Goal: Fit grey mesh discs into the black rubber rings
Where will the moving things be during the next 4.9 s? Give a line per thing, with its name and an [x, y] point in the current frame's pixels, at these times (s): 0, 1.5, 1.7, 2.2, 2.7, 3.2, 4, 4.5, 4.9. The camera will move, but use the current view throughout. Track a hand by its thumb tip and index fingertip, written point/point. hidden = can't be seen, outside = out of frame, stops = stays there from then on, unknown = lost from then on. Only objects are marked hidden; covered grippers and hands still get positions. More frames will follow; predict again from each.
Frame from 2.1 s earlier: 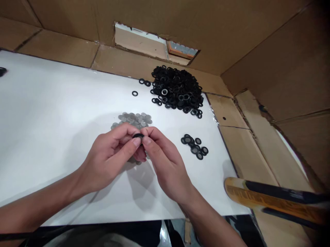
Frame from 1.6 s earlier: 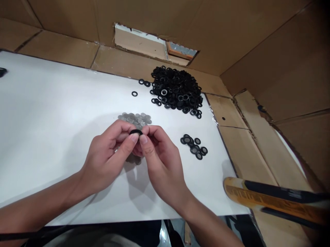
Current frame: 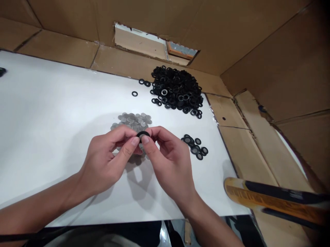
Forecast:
black rubber ring: hidden [188, 107] [180, 108] [141, 132] [140, 131] [139, 129] [141, 133] [140, 137] [142, 138]
grey mesh disc: hidden hidden hidden hidden [155, 155] [142, 128] [142, 135] [140, 138] [142, 140]
left hand: [137, 138]/[139, 146] [130, 131]/[135, 138] [134, 130]/[135, 132] [139, 129]/[138, 136] [138, 128]/[136, 135] [137, 127]/[135, 134] [141, 128]/[139, 137] [136, 131]/[136, 141] [139, 131]/[136, 143]
right hand: [141, 135]/[142, 141] [184, 106]/[189, 102] [178, 107]/[179, 107] [153, 147]/[152, 140] [155, 153]/[160, 156] [143, 127]/[145, 128] [137, 139]/[147, 127] [136, 137]/[148, 136] [135, 143]/[149, 135]

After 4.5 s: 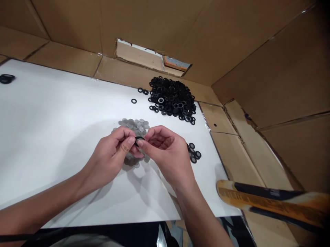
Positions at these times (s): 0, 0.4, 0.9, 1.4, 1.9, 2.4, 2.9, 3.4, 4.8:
left hand: [136, 136]/[136, 144] [139, 135]/[136, 146] [143, 139]/[141, 144] [143, 141]/[140, 144] [139, 142]/[141, 146] [137, 139]/[137, 143] [143, 145]/[139, 147] [139, 140]/[140, 146] [140, 141]/[139, 148]
right hand: [136, 140]/[146, 140] [135, 146]/[148, 139] [135, 146]/[144, 141] [137, 143]/[143, 144] [143, 137]/[143, 146] [139, 137]/[141, 143] [135, 142]/[141, 143] [142, 136]/[142, 149] [140, 140]/[141, 148]

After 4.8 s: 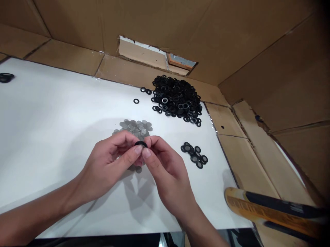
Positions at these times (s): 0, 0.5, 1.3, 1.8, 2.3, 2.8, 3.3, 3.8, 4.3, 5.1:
black rubber ring: [141, 145] [142, 155] [141, 153] [142, 145] [141, 149] [138, 144] [138, 144] [140, 146] [138, 144] [143, 146]
grey mesh disc: [141, 146] [142, 157] [141, 155] [142, 147] [141, 150] [139, 145] [138, 145] [140, 147] [138, 145] [143, 146]
left hand: [142, 146]/[141, 154] [140, 154]/[141, 163] [141, 155]/[139, 161] [145, 147]/[144, 153] [141, 149]/[143, 154] [139, 144]/[140, 148] [141, 145]/[143, 149] [142, 146]/[146, 151] [141, 142]/[140, 148] [141, 144]/[144, 149]
right hand: [143, 145]/[144, 153] [145, 156]/[147, 166] [146, 156]/[146, 162] [147, 148]/[146, 155] [146, 153]/[145, 158] [143, 148]/[142, 151] [145, 143]/[142, 146] [146, 145]/[144, 156] [142, 148]/[143, 149] [149, 143]/[146, 154]

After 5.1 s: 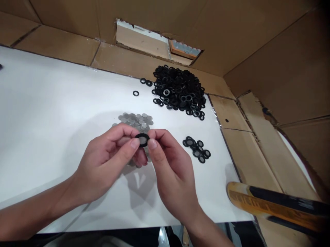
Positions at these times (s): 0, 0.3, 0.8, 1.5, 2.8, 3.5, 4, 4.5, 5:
black rubber ring: [142, 140] [140, 140] [140, 141] [139, 140] [143, 152] [142, 159] [146, 174] [150, 166] [194, 141]
grey mesh disc: [142, 140] [140, 141] [141, 141] [139, 141] [143, 150] [142, 158] [146, 173] [150, 166] [194, 141]
left hand: [140, 138]/[143, 144] [139, 142]/[138, 143] [140, 142]/[141, 146] [139, 139]/[139, 145] [133, 141]/[136, 147] [123, 152]/[138, 160] [115, 167]/[141, 169] [132, 155]/[141, 156] [128, 138]/[125, 131]
right hand: [149, 137]/[146, 149] [147, 139]/[144, 145] [147, 139]/[143, 146] [145, 141]/[142, 149] [156, 147]/[152, 160] [152, 156]/[143, 157] [158, 159]/[148, 171] [165, 153]/[156, 156] [198, 137]/[201, 136]

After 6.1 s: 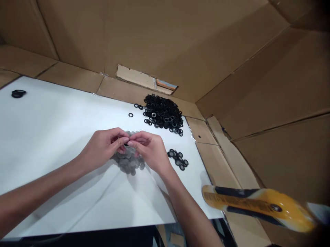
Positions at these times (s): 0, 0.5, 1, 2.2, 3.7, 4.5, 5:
grey mesh disc: hidden [137, 148] [132, 145] [132, 146] [131, 148] stops
left hand: [131, 136]/[130, 142] [123, 133]/[123, 138] [130, 141]/[125, 146] [132, 144]/[131, 147] [135, 146]/[134, 152] [135, 149]/[132, 152] [134, 149]/[131, 150]
right hand: [129, 142]/[129, 142] [139, 146]/[136, 148] [135, 146]/[133, 148] [136, 147]/[133, 147] [128, 150]/[134, 153] [135, 148]/[136, 155] [132, 147]/[133, 154]

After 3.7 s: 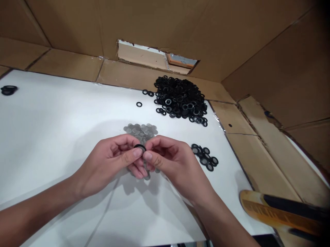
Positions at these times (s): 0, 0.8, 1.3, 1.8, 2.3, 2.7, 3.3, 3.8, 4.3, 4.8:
left hand: [146, 147]/[145, 155] [147, 152]/[142, 158] [145, 153]/[140, 155] [143, 152]/[142, 157] [142, 154]/[143, 160] [143, 155]/[144, 162] [141, 151]/[140, 155] [141, 152]/[143, 158] [141, 151]/[142, 157] [141, 154]/[143, 159]
right hand: [137, 156]/[146, 157] [146, 152]/[149, 163] [141, 152]/[144, 162] [142, 149]/[143, 156] [146, 149]/[143, 159] [149, 153]/[145, 160] [143, 152]/[141, 158] [146, 153]/[142, 162] [144, 152]/[141, 159] [144, 150]/[141, 161]

